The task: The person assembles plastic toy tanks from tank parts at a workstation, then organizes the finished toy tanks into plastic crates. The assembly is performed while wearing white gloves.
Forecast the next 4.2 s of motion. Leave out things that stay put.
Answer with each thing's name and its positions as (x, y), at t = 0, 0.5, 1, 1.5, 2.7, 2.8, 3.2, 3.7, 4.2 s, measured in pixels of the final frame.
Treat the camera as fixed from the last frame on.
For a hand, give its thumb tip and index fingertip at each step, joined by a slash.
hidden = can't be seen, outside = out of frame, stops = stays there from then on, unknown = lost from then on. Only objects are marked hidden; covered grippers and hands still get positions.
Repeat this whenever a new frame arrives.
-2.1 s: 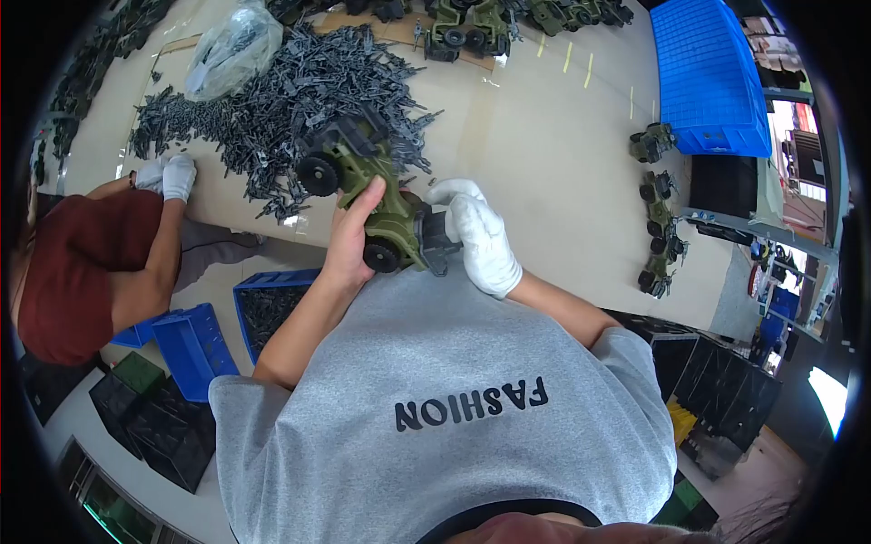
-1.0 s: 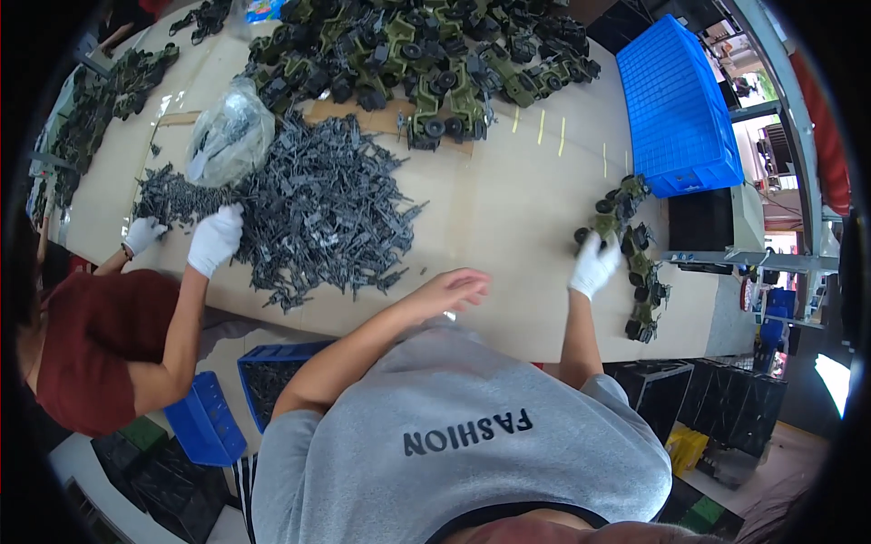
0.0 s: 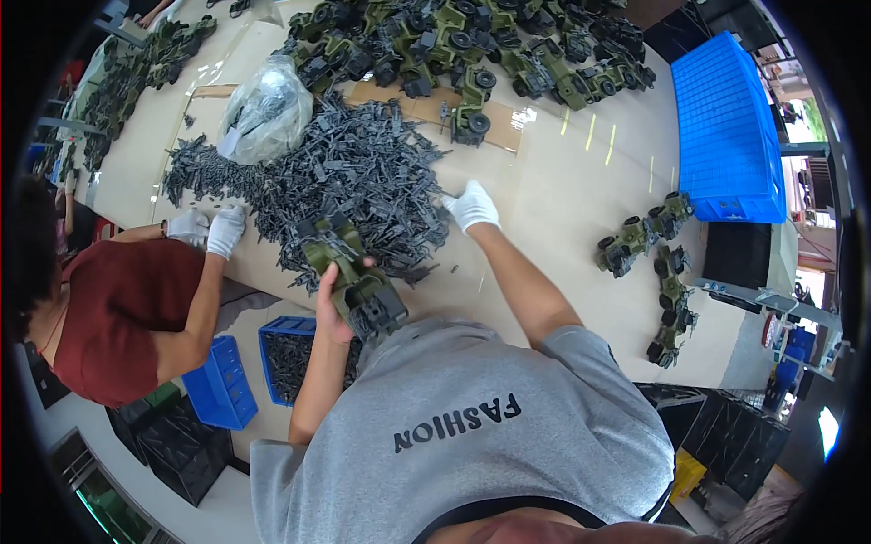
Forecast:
green toy military vehicle: (354, 276) (400, 277) (408, 293) (408, 300) (420, 299) (423, 297) (421, 301) (552, 312) (657, 322)
gray plastic toy gun part: hidden (468, 253) (497, 339) (470, 350) (487, 346) (487, 346) (496, 358) hidden hidden
left hand: (330, 263)/(365, 258) (379, 258)/(409, 265) (400, 282)/(418, 272) (400, 297)/(409, 279) (431, 318)/(418, 286) (432, 315)/(419, 285) (438, 334)/(431, 301) (548, 318)/(543, 296) (395, 264)/(398, 245)
right hand: (446, 196)/(465, 195) (469, 223)/(456, 223) (500, 293)/(468, 312) (476, 324)/(450, 335) (494, 307)/(464, 299) (495, 305)/(464, 296) (495, 311)/(475, 287) (583, 326)/(551, 308) (464, 150)/(510, 131)

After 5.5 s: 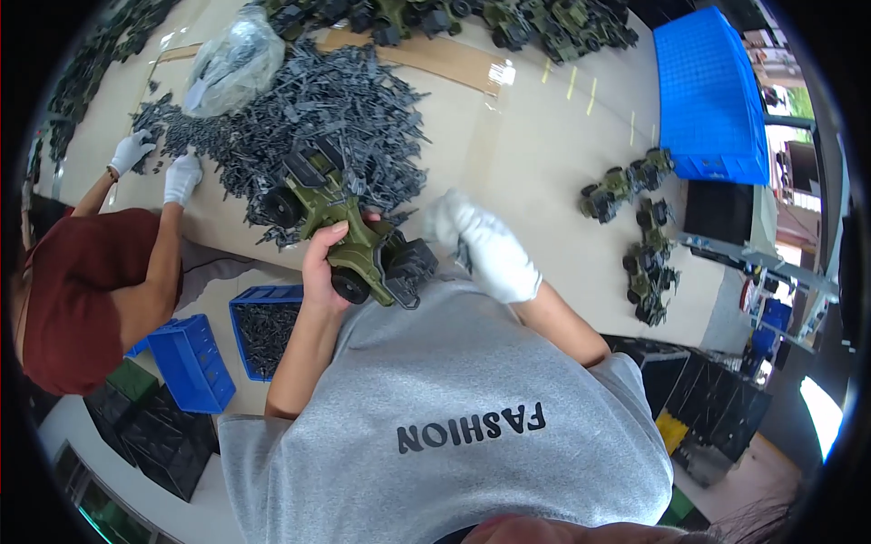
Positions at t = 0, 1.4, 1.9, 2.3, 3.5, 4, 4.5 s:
green toy military vehicle: (347, 231) (391, 257) (468, 214) (583, 213) (576, 228) stops
green toy military vehicle: hidden hidden hidden hidden (554, 94) (263, 220) (299, 253)
gray plastic toy gun part: (463, 253) (472, 298) (508, 253) hidden hidden hidden hidden
left hand: (335, 221)/(358, 207) (399, 282)/(381, 242) (474, 212)/(460, 179) (497, 228)/(499, 213) (457, 149)/(437, 97) (263, 225)/(272, 178) (292, 247)/(294, 208)
right hand: (454, 191)/(426, 223) (469, 259)/(442, 242) (533, 216)/(484, 214) (586, 208)/(617, 203) (603, 121)/(568, 110) (398, 230)/(396, 220) (428, 194)/(433, 181)

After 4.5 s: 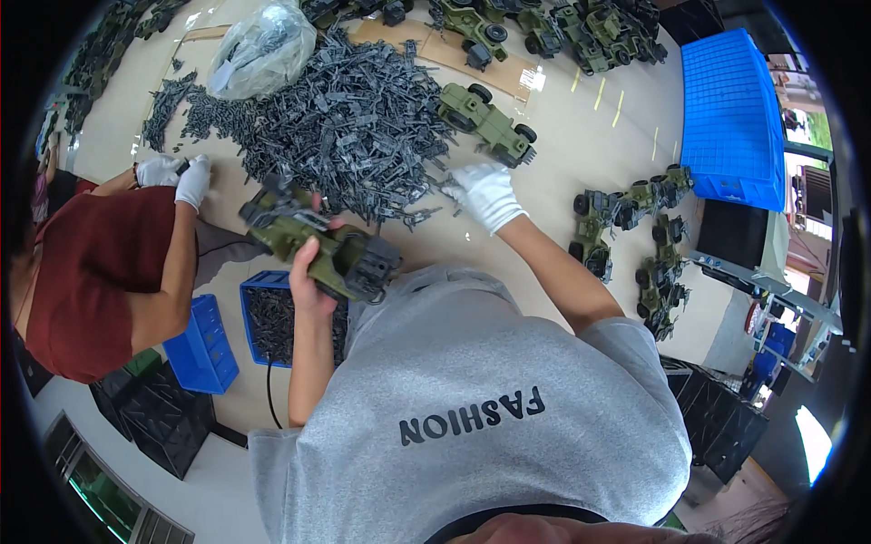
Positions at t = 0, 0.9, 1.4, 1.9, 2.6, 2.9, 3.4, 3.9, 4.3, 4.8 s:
green toy military vehicle: (320, 245) (419, 222) (406, 228) (394, 222) (398, 225) (415, 223) (415, 234) (570, 217) (571, 204) (571, 204)
green toy military vehicle: (486, 124) (486, 124) (486, 124) (486, 124) (486, 124) (486, 124) (486, 124) (486, 124) (497, 92) (493, 102)
gray plastic toy gun part: (449, 185) (479, 224) (494, 242) (494, 257) (491, 280) (485, 288) (503, 293) hidden hidden hidden
left hand: (313, 238)/(316, 198) (415, 231)/(451, 199) (399, 228)/(428, 210) (397, 223)/(411, 214) (407, 234)/(419, 223) (429, 239)/(435, 223) (446, 267)/(448, 245) (533, 238)/(532, 205) (427, 180)/(431, 170) (391, 106)/(398, 100)
right hand: (449, 192)/(455, 180) (475, 235)/(461, 215) (490, 248)/(483, 225) (511, 226)/(476, 224) (496, 241)/(480, 259) (501, 257)/(471, 247) (508, 233)/(474, 221) (594, 216)/(605, 205) (512, 131)/(523, 89) (506, 148)/(520, 106)

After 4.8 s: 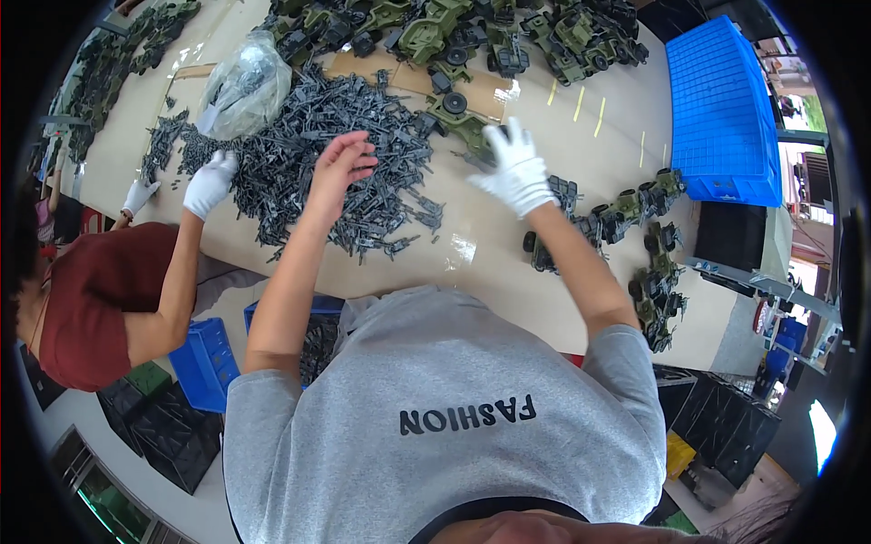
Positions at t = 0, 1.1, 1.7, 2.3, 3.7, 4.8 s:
green toy military vehicle: (465, 128) (337, 249) (357, 263) (384, 278) hidden hidden
green toy military vehicle: hidden hidden hidden hidden (457, 38) (340, 247)
gray plastic toy gun part: hidden (439, 206) (440, 310) (462, 320) hidden hidden
left hand: (361, 143)/(369, 136) (311, 244)/(336, 236) (351, 254)/(365, 242) (385, 294)/(374, 259) (300, 427)/(301, 428) (307, 236)/(357, 230)
right hand: (481, 174)/(492, 130) (446, 210)/(448, 214) (432, 271)/(407, 282) (461, 277)/(444, 255) (481, 79)/(500, 47) (430, 194)/(446, 178)

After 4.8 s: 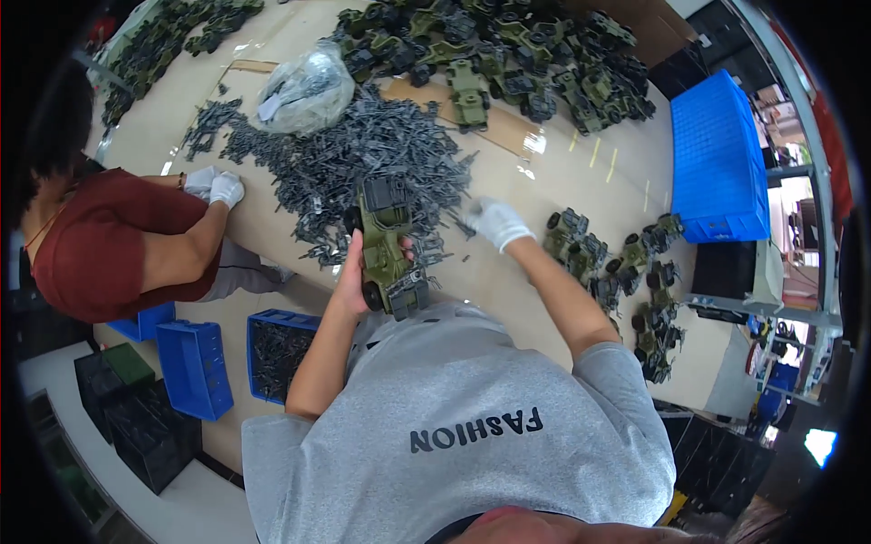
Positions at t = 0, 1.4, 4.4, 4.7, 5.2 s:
green toy military vehicle: (388, 245) (430, 244) hidden hidden hidden
green toy military vehicle: (467, 92) (467, 92) (316, 238) (373, 246) (426, 254)
gray plastic toy gun part: (464, 223) (484, 258) hidden hidden hidden
gray plastic toy gun part: hidden hidden (463, 166) (484, 212) (503, 294)
left hand: (359, 230)/(404, 232) (427, 252)/(436, 228) (295, 239)/(314, 225) (353, 236)/(374, 230) (417, 240)/(431, 242)
right hand: (465, 213)/(478, 201) (494, 244)/(482, 248) (460, 184)/(460, 178) (484, 195)/(475, 203) (509, 244)/(465, 264)

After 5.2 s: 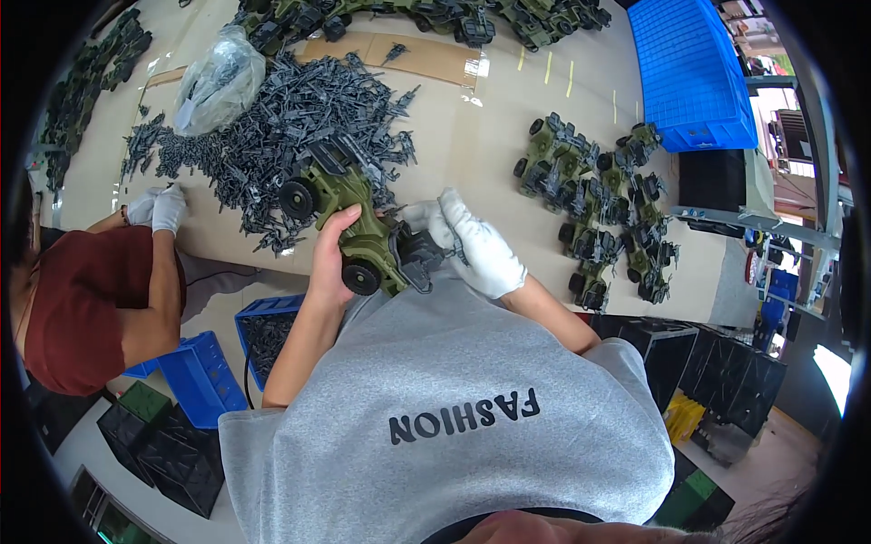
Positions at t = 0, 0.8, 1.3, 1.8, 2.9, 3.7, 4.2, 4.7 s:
green toy military vehicle: (361, 220) (384, 234) (397, 237) (491, 181) (516, 169) stops
green toy military vehicle: outside outside outside outside (316, 154) (369, 267) (391, 276) (345, 249)
gray plastic toy gun part: (456, 248) (472, 275) (470, 271) hidden hidden hidden hidden hidden
gray plastic toy gun part: hidden hidden hidden hidden hidden (410, 153) (444, 193) (414, 209)
left hand: (350, 206)/(368, 203) (394, 244)/(387, 222) (401, 256)/(410, 241) (501, 188)/(485, 178) (307, 177)/(352, 164) (373, 237)/(388, 254) (388, 281)/(388, 238) (351, 206)/(389, 194)
right hand: (452, 190)/(408, 221) (462, 214)/(440, 201) (464, 225)/(442, 207) (527, 183)/(532, 176) (404, 157)/(394, 171) (413, 148)/(398, 157) (459, 171)/(423, 183) (415, 221)/(409, 199)

